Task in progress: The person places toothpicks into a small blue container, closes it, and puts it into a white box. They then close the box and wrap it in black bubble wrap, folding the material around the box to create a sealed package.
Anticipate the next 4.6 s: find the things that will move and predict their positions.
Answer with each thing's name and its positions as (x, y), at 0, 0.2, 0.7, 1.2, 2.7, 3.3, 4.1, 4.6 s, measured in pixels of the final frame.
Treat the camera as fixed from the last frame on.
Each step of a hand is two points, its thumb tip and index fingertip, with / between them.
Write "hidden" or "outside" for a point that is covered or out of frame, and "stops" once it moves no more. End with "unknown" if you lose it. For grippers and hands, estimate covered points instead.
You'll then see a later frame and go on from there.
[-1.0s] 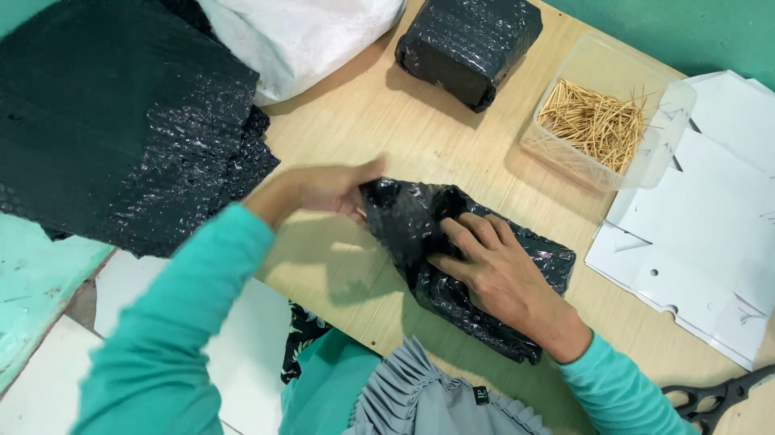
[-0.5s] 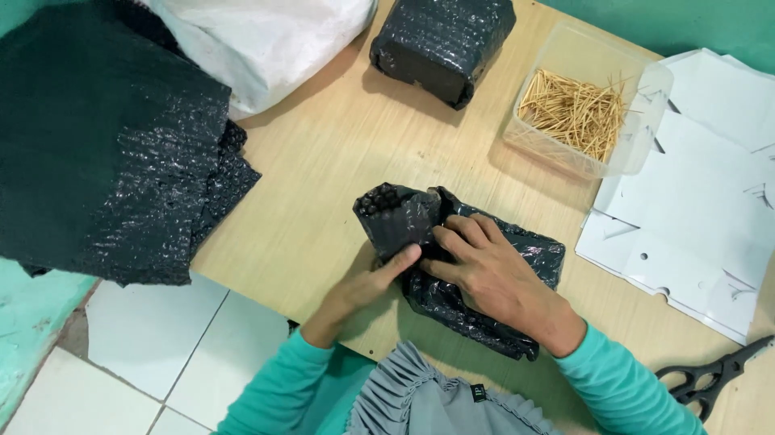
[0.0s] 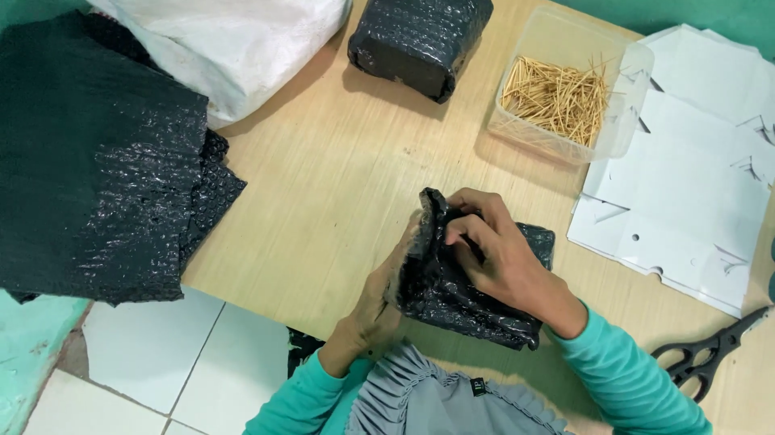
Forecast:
box wrapped in black bubble wrap: (472, 280) (477, 281) (482, 278) (488, 280) (490, 277) (474, 277) (466, 285) (481, 289)
left hand: (410, 275)/(421, 226) (415, 309)/(426, 236) (472, 307)/(446, 243) (479, 328)/(511, 282) (464, 286)/(484, 248) (415, 208)/(427, 213) (404, 223)/(408, 237) (432, 248)/(438, 236)
right hand: (457, 242)/(448, 238) (450, 243)/(441, 234) (459, 245)/(443, 233) (492, 195)/(465, 179) (508, 310)/(523, 285) (518, 306)/(530, 284) (512, 300)/(519, 280) (512, 293)/(517, 277)

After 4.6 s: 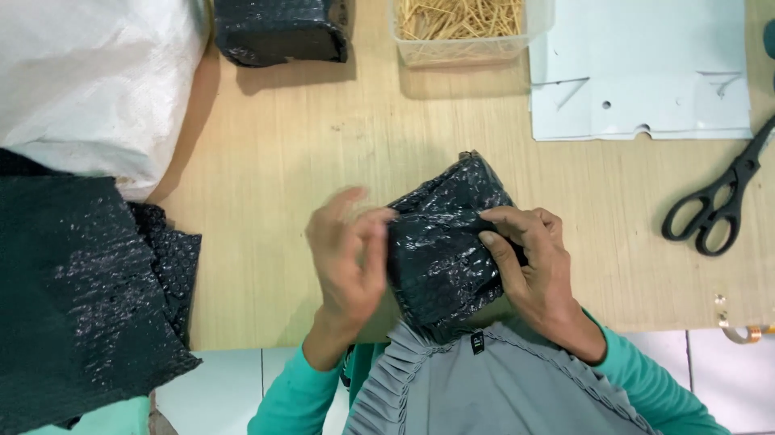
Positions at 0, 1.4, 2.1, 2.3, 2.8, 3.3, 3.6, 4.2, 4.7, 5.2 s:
box wrapped in black bubble wrap: (453, 245) (652, 225) (645, 228) (646, 230) (647, 230) (650, 230) (650, 230) (650, 231) (652, 232) (646, 227)
strip of clear tape: hidden hidden hidden hidden hidden hidden (658, 330) (721, 366) outside outside
left hand: (385, 228)/(386, 213) (626, 257)/(642, 210) (632, 260)/(653, 206) (632, 260)/(653, 207) (634, 260)/(655, 206) (636, 260)/(656, 206) (637, 260)/(657, 206) stops
right hand: (487, 233)/(486, 216) (655, 256)/(666, 213) (719, 360)/(717, 350) (661, 329)/(639, 312) (648, 321)/(644, 317) (651, 332)/(643, 320) (661, 350)/(657, 332) (742, 395)/(725, 373) outside outside

